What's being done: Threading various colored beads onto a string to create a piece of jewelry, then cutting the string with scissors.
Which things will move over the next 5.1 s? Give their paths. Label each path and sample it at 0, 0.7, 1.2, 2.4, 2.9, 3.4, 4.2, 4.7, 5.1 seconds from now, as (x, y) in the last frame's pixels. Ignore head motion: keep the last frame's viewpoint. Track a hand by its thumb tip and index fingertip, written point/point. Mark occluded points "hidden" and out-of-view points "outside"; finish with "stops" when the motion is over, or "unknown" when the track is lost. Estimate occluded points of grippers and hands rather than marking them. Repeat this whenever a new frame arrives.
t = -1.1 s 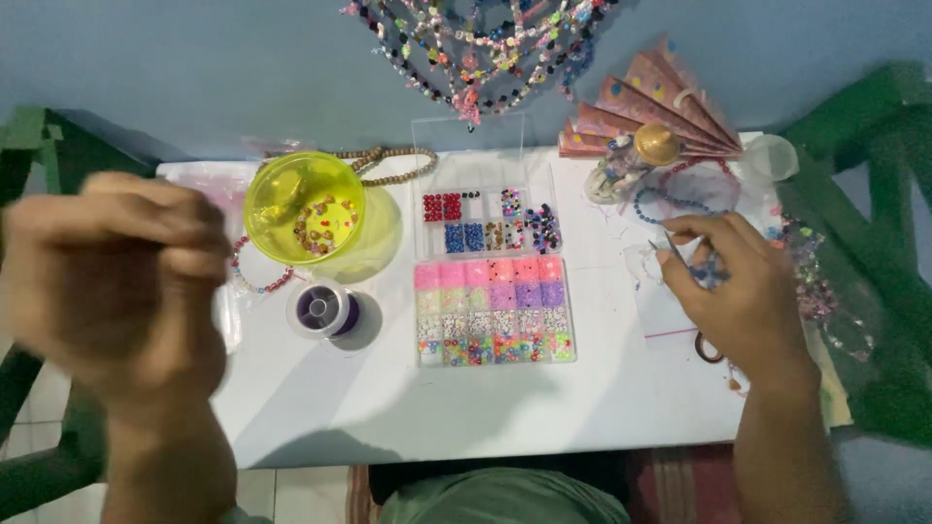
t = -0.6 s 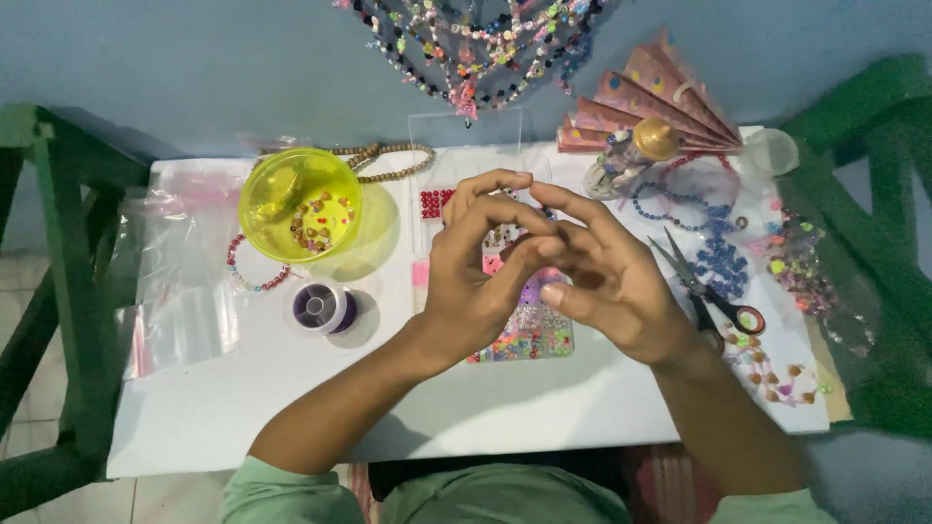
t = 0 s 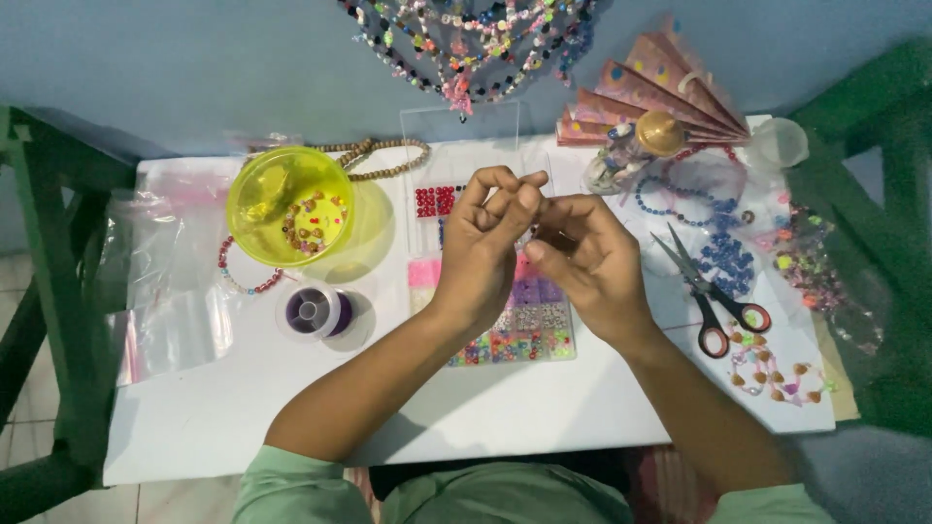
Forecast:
thin beading string: (537, 226) (552, 211) (558, 219) stops
left hand: (531, 193)/(521, 189) (541, 203)/(529, 202) (548, 205)/(538, 206) (505, 221)/(498, 217) (502, 223)/(499, 216) (503, 226)/(502, 215) (501, 220)/(504, 216) (510, 222)/(508, 214) (508, 216)/(506, 201)
right hand: (530, 246)/(539, 209) (546, 244)/(536, 247) (561, 232)/(548, 238) (571, 230)/(569, 227) (569, 231)/(567, 228) (565, 234)/(564, 231) (566, 232)/(564, 230) (567, 233)/(565, 228) (568, 228)/(567, 222)

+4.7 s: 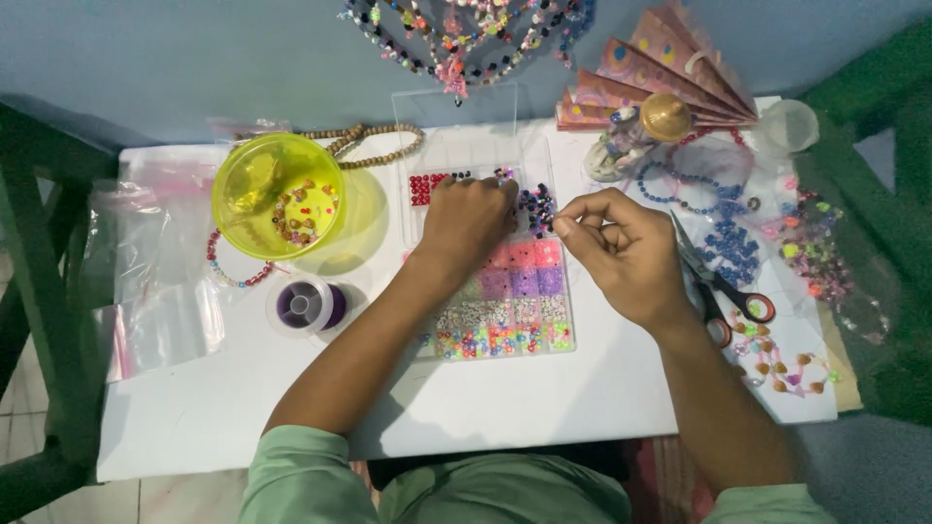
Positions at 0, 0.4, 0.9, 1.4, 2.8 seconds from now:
thin beading string: (553, 218) (554, 213) (542, 219) (539, 234) (533, 246)
small brown bead: hidden hidden (511, 223) (539, 249) (518, 234)
left hand: (507, 212)/(505, 204) (504, 206)/(503, 191) (507, 229)/(496, 221) (535, 259)/(529, 241) (513, 238)/(513, 223)
right hand: (565, 225)/(563, 219) (567, 219)/(565, 213) (553, 221)/(558, 218) (545, 228)/(551, 225) (541, 248)/(545, 240)

